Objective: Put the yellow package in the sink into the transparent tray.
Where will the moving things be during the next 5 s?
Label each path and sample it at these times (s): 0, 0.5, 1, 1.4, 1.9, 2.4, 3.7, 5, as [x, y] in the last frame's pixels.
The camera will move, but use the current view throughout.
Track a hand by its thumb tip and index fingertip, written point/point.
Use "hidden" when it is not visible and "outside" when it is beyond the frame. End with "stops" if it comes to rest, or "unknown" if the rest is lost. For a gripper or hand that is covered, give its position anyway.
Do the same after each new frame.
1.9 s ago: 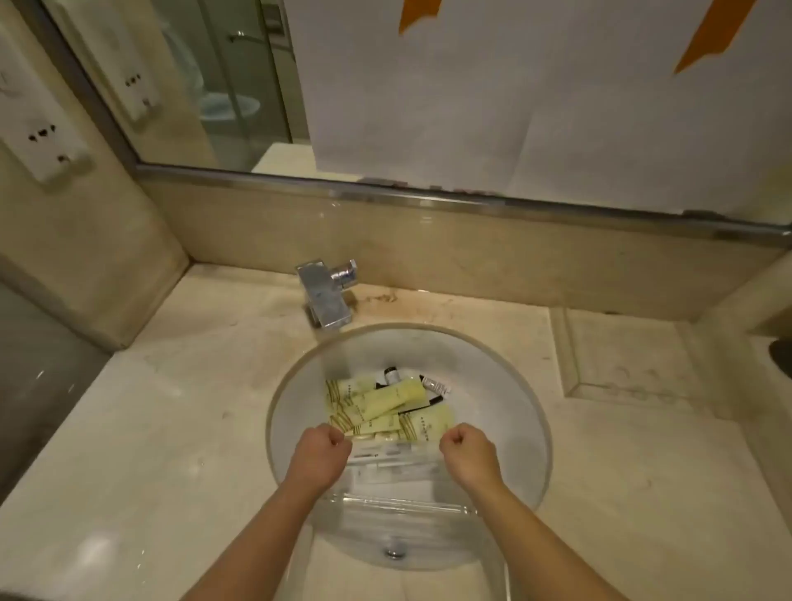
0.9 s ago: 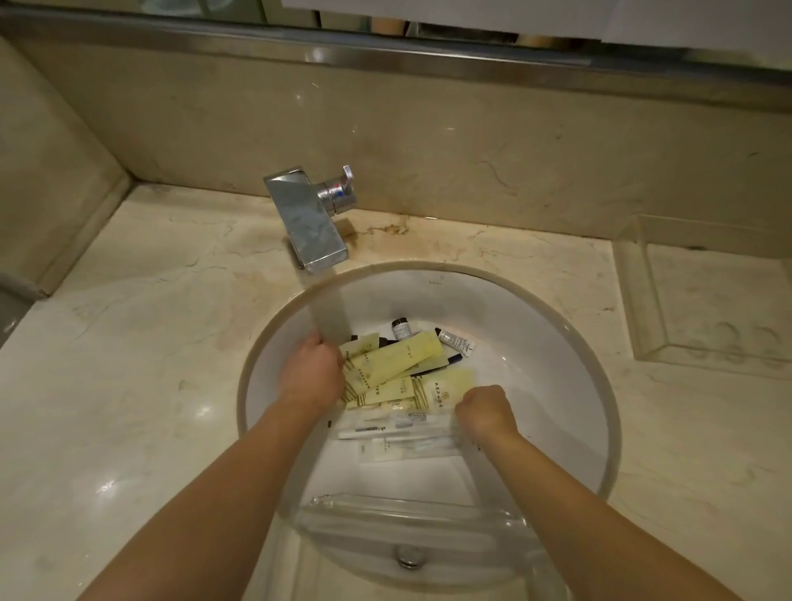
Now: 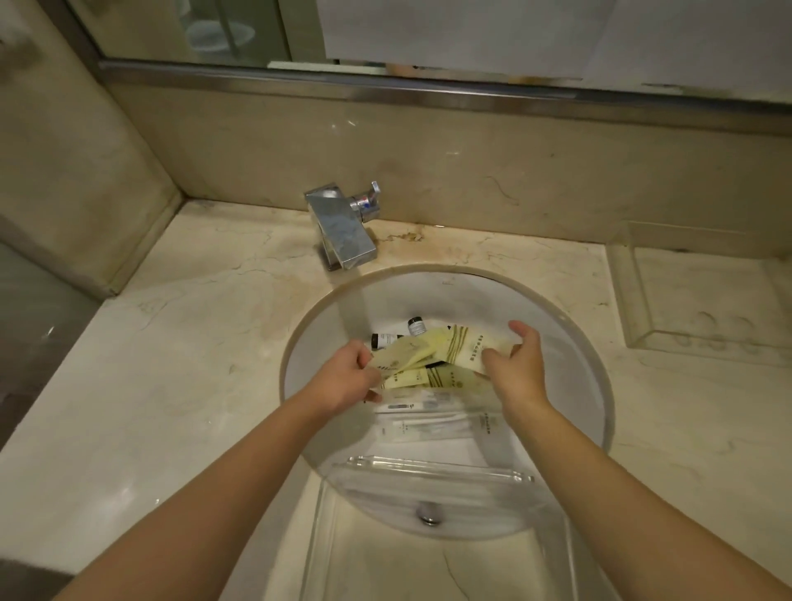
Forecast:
square yellow packet: [397, 357] [390, 386] [381, 569] outside outside stops
square yellow packet: [475, 351] [475, 396] [487, 535] outside outside stops
square yellow packet: [406, 378] [406, 378] [406, 378] [406, 378] [406, 378] [406, 378] [402, 376] [386, 400]
square yellow packet: [455, 377] [455, 377] [455, 377] [455, 377] [455, 377] [455, 377] [447, 379] [479, 379]
left hand: [374, 375]/[365, 369] [370, 398]/[363, 392] [349, 535]/[361, 538] [362, 587]/[370, 568] outside/[397, 567] [390, 578]/[402, 520] [384, 382]/[379, 363] [358, 406]/[366, 363]
right hand: [490, 353]/[505, 325] [487, 407]/[485, 372] [501, 531]/[480, 504] outside/[471, 592] outside/[468, 583] outside/[447, 562] [459, 388]/[452, 390] [484, 375]/[492, 362]

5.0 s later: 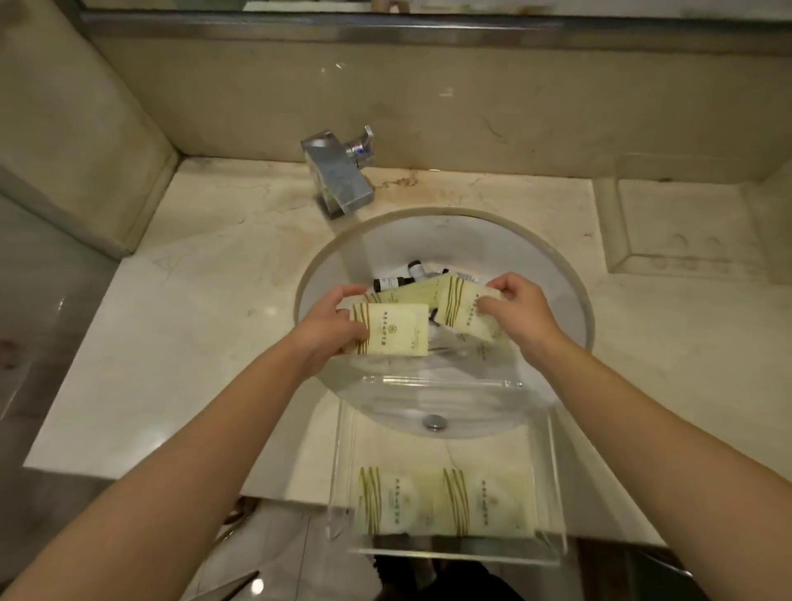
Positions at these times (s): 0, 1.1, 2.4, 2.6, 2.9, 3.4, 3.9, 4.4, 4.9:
square yellow packet: [391, 330] [402, 503] stops
square yellow packet: [473, 307] [485, 501] stops
long yellow packets: [411, 294] [411, 294] [411, 294] [411, 294] [415, 296] [415, 304] [412, 316] [417, 316] [412, 361]
left hand: [367, 335]/[371, 298] [377, 496]/[392, 463] [366, 315]/[348, 310] [377, 304]/[353, 298] [382, 301]/[359, 290] [379, 307]/[375, 299] [357, 327]/[371, 322] [361, 310]/[364, 306] [353, 343]/[353, 343]
right hand: [477, 302]/[484, 291] [482, 511]/[479, 473] [466, 322]/[467, 321] [454, 314]/[460, 300] [443, 301]/[457, 279] [445, 304]/[456, 295] [456, 326]/[453, 316] [455, 321]/[459, 316] [457, 349]/[466, 354]

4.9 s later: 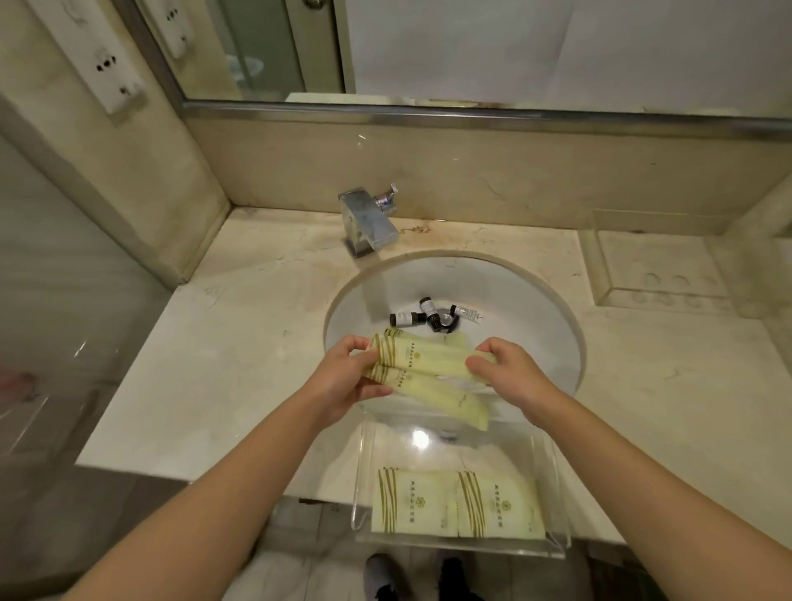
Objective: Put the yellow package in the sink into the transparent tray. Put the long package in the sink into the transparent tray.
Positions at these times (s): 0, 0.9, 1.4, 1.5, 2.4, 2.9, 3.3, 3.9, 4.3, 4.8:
long yellow packets: [428, 371] [447, 448] [444, 453] [444, 452] [442, 459] stops
left hand: [379, 352]/[379, 352] [396, 449]/[410, 426] [385, 455]/[401, 439] [386, 454]/[401, 439] [418, 472]/[418, 424] [383, 357]/[375, 349] [384, 342]/[380, 336] [393, 345]/[399, 329] [384, 344]/[395, 332] [388, 335]/[402, 327]
right hand: [467, 360]/[474, 364] [486, 443]/[477, 434] [474, 450]/[468, 422] [472, 455]/[465, 421] [480, 444]/[481, 420] [479, 367]/[477, 358] [462, 358]/[463, 338] [445, 360]/[442, 331] [436, 357]/[439, 338] [447, 350]/[448, 330]

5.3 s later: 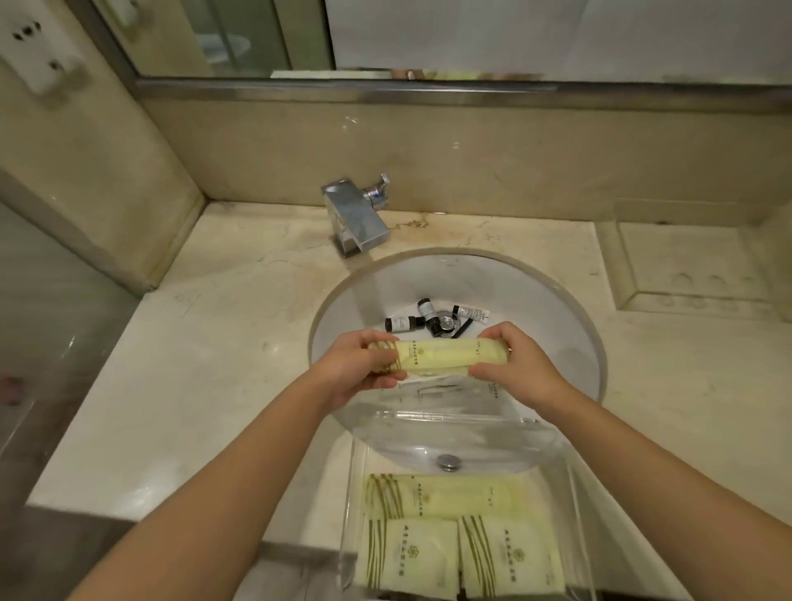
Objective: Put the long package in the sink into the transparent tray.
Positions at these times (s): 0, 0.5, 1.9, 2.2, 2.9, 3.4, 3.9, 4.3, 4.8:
long yellow packets: [441, 354] [438, 398] [457, 446] [457, 449] [432, 457] [435, 461] [442, 461] stops
left hand: [395, 355]/[399, 346] [389, 368]/[397, 376] [383, 465]/[389, 441] [394, 461]/[396, 447] [384, 469]/[382, 420] [392, 462]/[382, 443] [371, 382]/[370, 372] [385, 378]/[383, 378] [385, 384]/[384, 379]
right hand: [467, 370]/[478, 343] [485, 387]/[487, 392] [525, 440]/[506, 465] [520, 448]/[514, 478] [487, 476]/[468, 451] [485, 469]/[462, 440] [509, 397]/[499, 397] [516, 381]/[514, 377] [494, 384]/[498, 360]

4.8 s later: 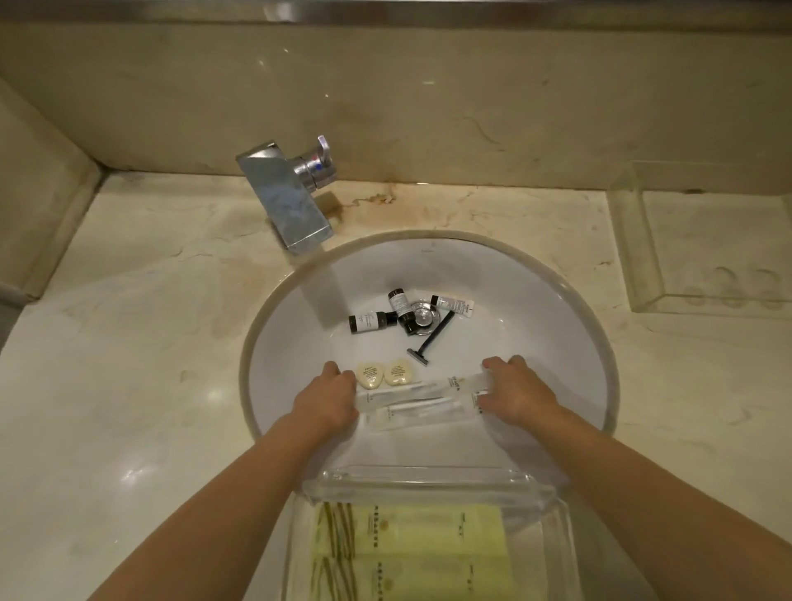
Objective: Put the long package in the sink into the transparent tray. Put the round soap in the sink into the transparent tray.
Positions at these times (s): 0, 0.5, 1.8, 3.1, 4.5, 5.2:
long clear toothbrush packets: [423, 400] [422, 403] [436, 481] [421, 561] [411, 538] [411, 538]
left hand: [348, 402]/[348, 392] [371, 407]/[363, 384] [284, 485]/[300, 479] [335, 564]/[344, 551] [357, 377]/[351, 359] [374, 382]/[368, 360]
right hand: [478, 396]/[484, 363] [477, 410]/[488, 387] [580, 470]/[577, 463] [499, 536]/[480, 529] [429, 392]/[422, 369] [412, 378]/[397, 359]

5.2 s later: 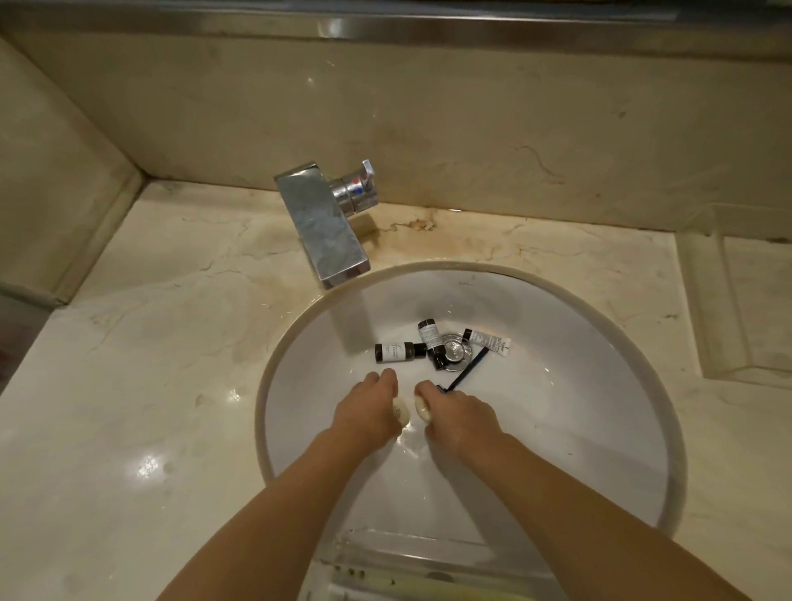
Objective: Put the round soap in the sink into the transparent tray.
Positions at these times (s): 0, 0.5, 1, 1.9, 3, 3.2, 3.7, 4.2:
small round soap: [400, 411] [400, 402] [391, 449] outside outside outside outside outside
small round soap: [423, 406] [446, 407] [446, 425] outside outside outside outside outside
left hand: [396, 419]/[391, 395] [406, 419]/[408, 397] [397, 443]/[396, 441] outside outside outside outside outside
right hand: [438, 420]/[423, 396] [453, 402]/[457, 399] [461, 416]/[435, 413] outside/[498, 573] outside outside outside outside

